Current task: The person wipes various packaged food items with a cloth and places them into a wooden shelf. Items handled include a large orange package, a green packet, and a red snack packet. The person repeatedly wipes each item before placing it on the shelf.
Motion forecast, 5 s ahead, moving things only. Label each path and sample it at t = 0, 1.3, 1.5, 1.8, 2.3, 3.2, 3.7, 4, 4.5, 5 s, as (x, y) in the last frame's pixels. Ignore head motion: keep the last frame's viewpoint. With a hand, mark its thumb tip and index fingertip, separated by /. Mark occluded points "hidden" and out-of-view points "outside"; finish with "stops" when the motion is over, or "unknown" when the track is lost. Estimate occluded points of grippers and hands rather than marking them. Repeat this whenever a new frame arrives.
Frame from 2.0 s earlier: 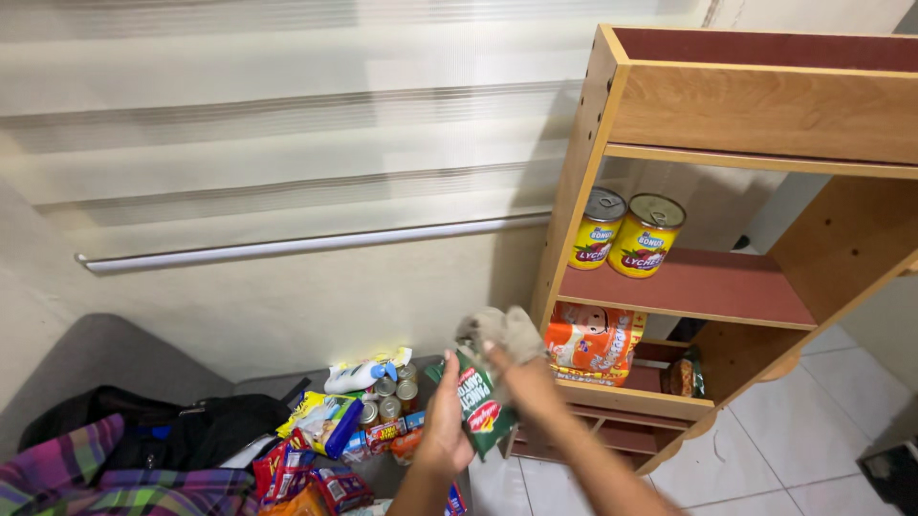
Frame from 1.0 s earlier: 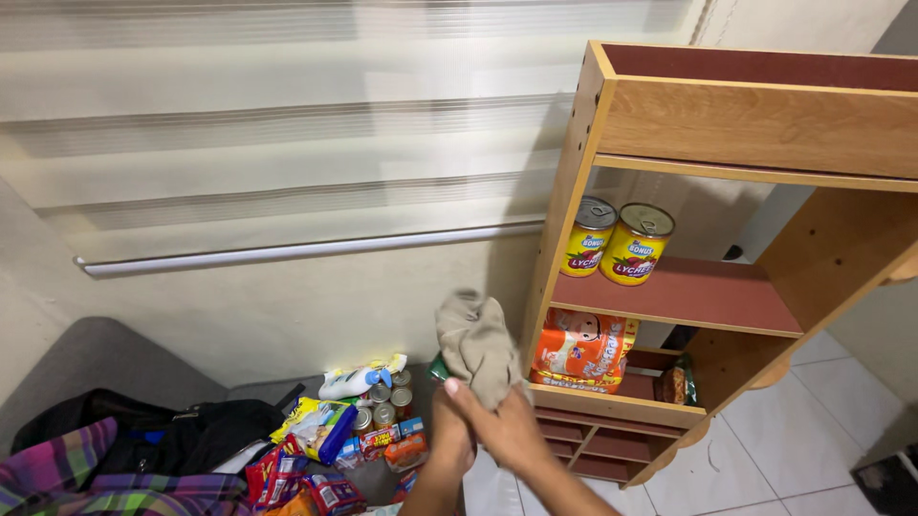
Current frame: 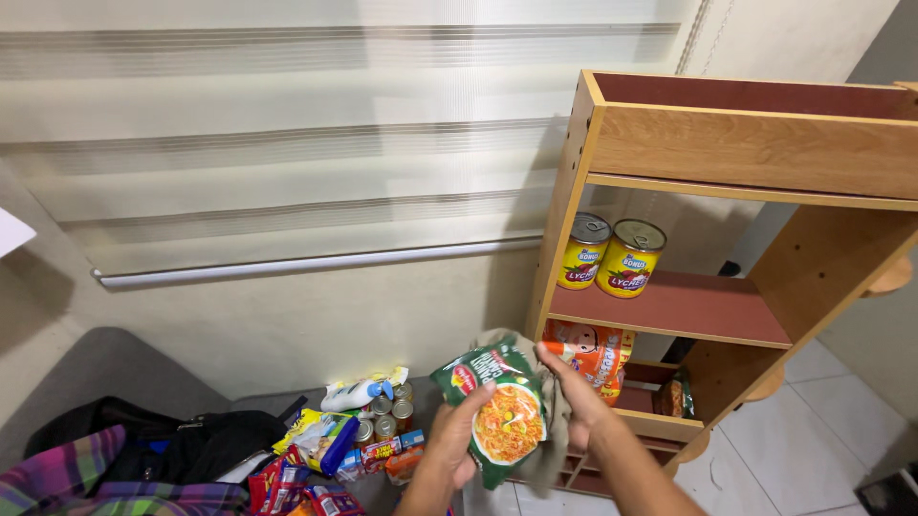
beige wiping cloth: (545, 409) (557, 372) (568, 368) (579, 382) (518, 375) (633, 450) (697, 456) (723, 478) (724, 430) (719, 448)
green pancit canton noodle packet: (495, 409) (519, 420) (521, 404) (512, 390) (486, 401) (566, 386) (647, 403) (680, 408) (702, 392) (691, 385)
left hand: (491, 389)/(501, 386) (519, 402)/(509, 390) (493, 390)/(501, 385) (490, 394)/(497, 391) (508, 395)/(509, 401) (549, 378)/(549, 380) (627, 395)/(620, 394) (671, 410)/(655, 404) (707, 401)/(691, 401) (683, 366)/(674, 371)
right hand: (533, 347)/(508, 366) (532, 382)/(520, 381) (538, 370)/(535, 367) (550, 361)/(549, 362) (498, 385)/(511, 365) (631, 383)/(633, 400) (691, 408)/(673, 408) (713, 419)/(700, 418) (717, 425)/(716, 429) (725, 438)/(725, 433)

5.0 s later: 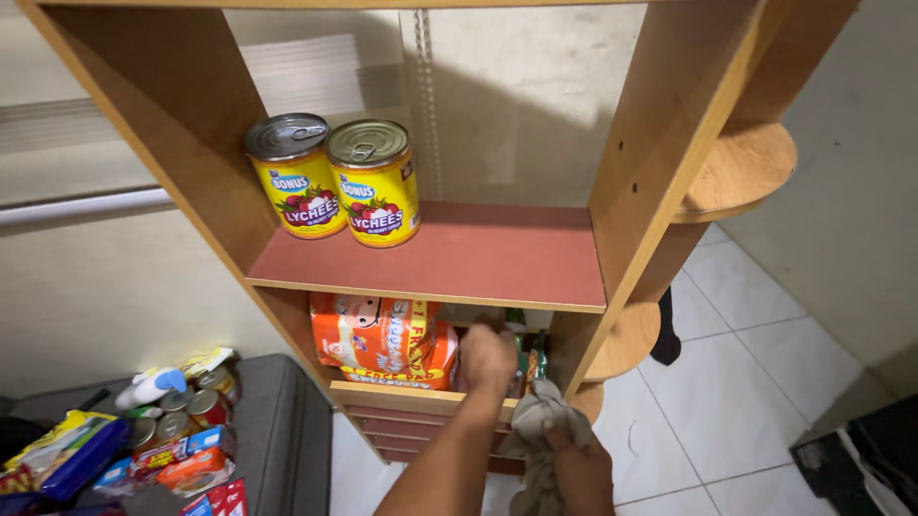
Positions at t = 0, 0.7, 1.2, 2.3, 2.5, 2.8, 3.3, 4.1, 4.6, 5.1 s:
beige wiping cloth: (542, 437) (543, 455) (536, 457) (487, 469) (449, 484) (402, 500) outside outside outside outside
left hand: (506, 331)/(497, 338) (507, 351)/(507, 353) (520, 374)/(520, 367) (484, 402)/(482, 385) (445, 423)/(442, 410) (384, 444)/(382, 432) (280, 464)/(279, 453) outside outside outside
right hand: (548, 424)/(557, 415) (541, 432)/(547, 423) (539, 439)/(546, 430) (500, 462)/(511, 444) (473, 466)/(489, 452) (421, 475)/(440, 463) (280, 502)/(287, 483) outside outside outside

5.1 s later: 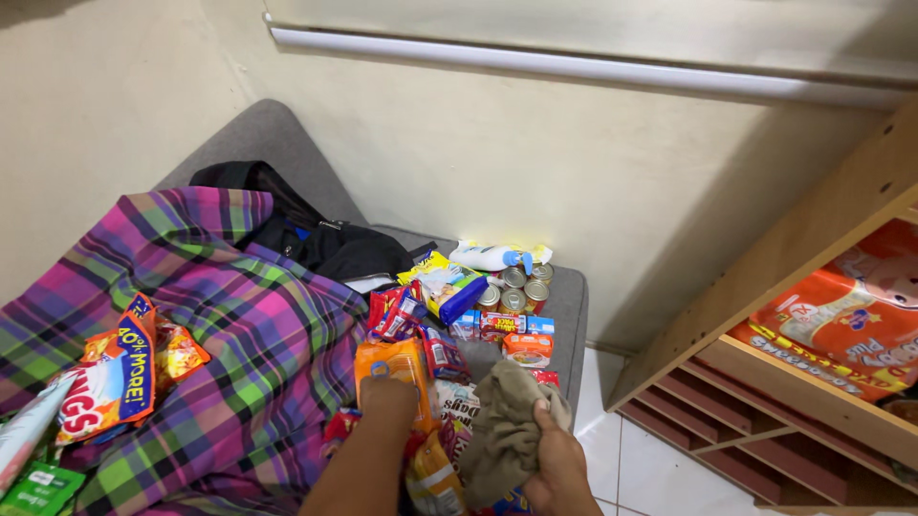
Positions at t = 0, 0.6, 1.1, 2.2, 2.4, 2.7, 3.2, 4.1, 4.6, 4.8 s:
beige wiping cloth: (505, 427) (537, 338) (608, 382) (658, 416) (695, 398) (634, 320) (699, 391) (693, 329) (762, 397) (767, 412)
red Ho-Mi noodle packet: (341, 429) (491, 341) (573, 373) (636, 375) (617, 361) (598, 343) (663, 359) (664, 417) (711, 422) (713, 416)
left hand: (404, 400)/(403, 400) (516, 372)/(511, 364) (576, 353)/(574, 348) (628, 378)/(631, 371) (608, 356)/(607, 352) (631, 353)/(632, 347) (646, 345)/(642, 341) (685, 375)/(684, 361) (707, 404)/(688, 383) (707, 387)/(672, 370)
right hand: (541, 404)/(520, 399) (529, 374)/(519, 372) (610, 358)/(612, 352) (691, 362)/(681, 367) (720, 365)/(702, 370) (631, 341)/(641, 326) (709, 349)/(699, 344) (701, 344)/(707, 327) (763, 389)/(722, 372) (751, 386)/(746, 367)

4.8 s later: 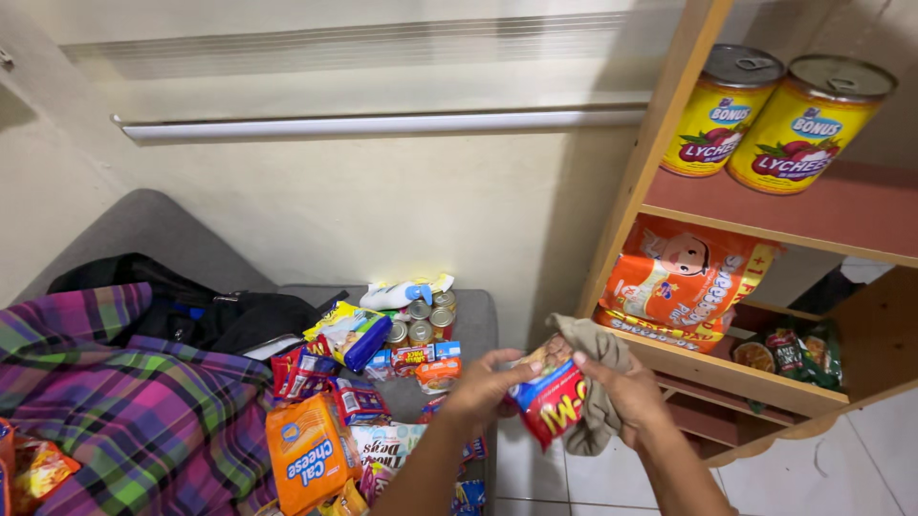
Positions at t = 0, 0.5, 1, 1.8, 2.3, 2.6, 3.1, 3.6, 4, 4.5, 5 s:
beige wiping cloth: (600, 376) (653, 414) (722, 413) (719, 372) (734, 347) (685, 332) (751, 409) (743, 407) (673, 347) (743, 412) (712, 390)
red Ho-Mi noodle packet: (549, 391) (593, 367) (657, 370) (676, 380) (678, 378) (685, 380) (697, 384) (676, 369) (677, 383) (679, 403) (663, 399)
left hand: (540, 368)/(527, 358) (580, 370)/(579, 368) (645, 374)/(630, 361) (694, 396)/(676, 364) (689, 390)/(676, 359) (677, 383)/(679, 362) (700, 384)/(695, 370) (675, 367)/(661, 355) (668, 363)/(657, 350) (686, 382)/(680, 371) (685, 394)/(672, 367)
right hand: (580, 358)/(584, 341) (648, 365)/(642, 355) (718, 377)/(722, 369) (719, 338)/(716, 339) (732, 352)/(744, 360) (681, 349)/(689, 338) (772, 370)/(731, 358) (735, 364)/(742, 372) (667, 371)/(684, 358) (731, 379)/(694, 369) (693, 388)/(705, 377)

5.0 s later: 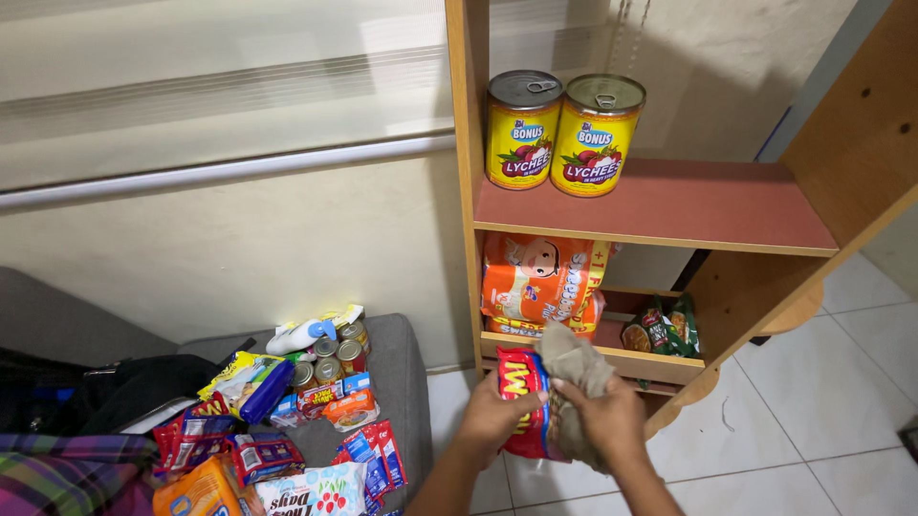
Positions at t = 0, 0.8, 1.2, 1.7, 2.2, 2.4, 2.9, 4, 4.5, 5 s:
beige wiping cloth: (574, 384) (578, 424) (596, 423) (574, 399) (625, 398) (640, 397) (693, 385) (725, 378) (721, 383) (703, 388)
red Ho-Mi noodle packet: (528, 403) (535, 434) (540, 388) (511, 357) (568, 361) (581, 364) (637, 357) (638, 331) (651, 331) (644, 334)
left hand: (543, 394)/(536, 370) (553, 456)/(554, 424) (544, 379)/(546, 364) (518, 349)/(505, 343) (576, 375)/(580, 372) (589, 380)/(592, 380) (639, 369)/(645, 378) (644, 341)/(649, 345) (654, 351)/(640, 346) (643, 348)/(640, 344)
right hand: (556, 386)/(570, 372) (555, 376)/(554, 398) (611, 371)/(576, 368) (559, 387)/(549, 377) (601, 388)/(605, 389) (613, 393)/(617, 395) (665, 397)/(670, 397) (706, 384)/(707, 381) (703, 396)/(715, 385) (686, 399)/(692, 394)

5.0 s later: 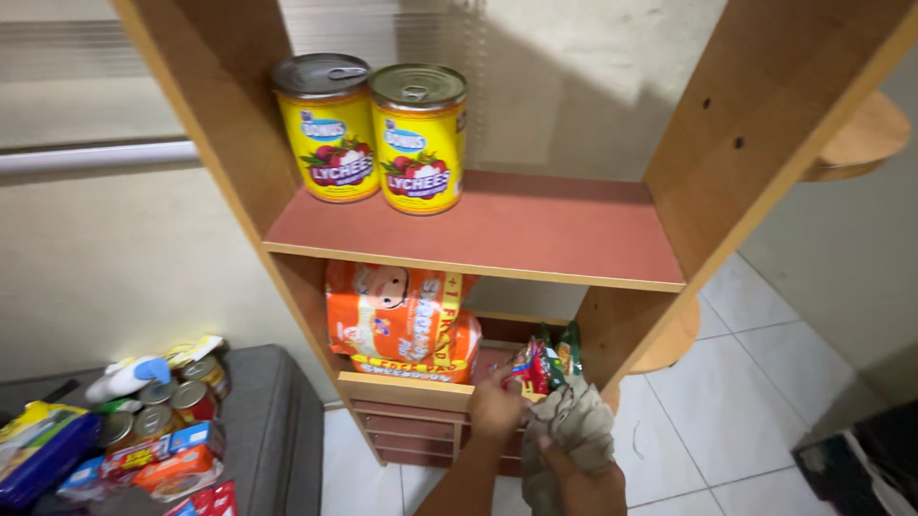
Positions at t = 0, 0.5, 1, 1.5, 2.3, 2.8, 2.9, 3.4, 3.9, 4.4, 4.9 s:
beige wiping cloth: (568, 430) (469, 444) (330, 474) (214, 513) outside outside outside (157, 474) (241, 368) (247, 333) (180, 318)
red and blue snack packet: outside outside outside outside outside outside outside (88, 481) (152, 396) (192, 348) hidden
left hand: (517, 382)/(516, 376) (418, 388)/(433, 414) (287, 443)/(291, 438) (156, 498)/(162, 494) outside outside outside (82, 491)/(57, 487) (170, 402)/(172, 413) (214, 366)/(221, 369) (189, 365)/(193, 368)
right hand: (548, 444)/(558, 437) (454, 444)/(463, 439) (317, 468)/(334, 448) (199, 503)/(222, 479) (125, 511)/(146, 484) (121, 502)/(141, 472) (122, 502)/(142, 472) (140, 466)/(167, 433) (209, 372)/(242, 390) (204, 337)/(264, 344) (139, 344)/(209, 343)

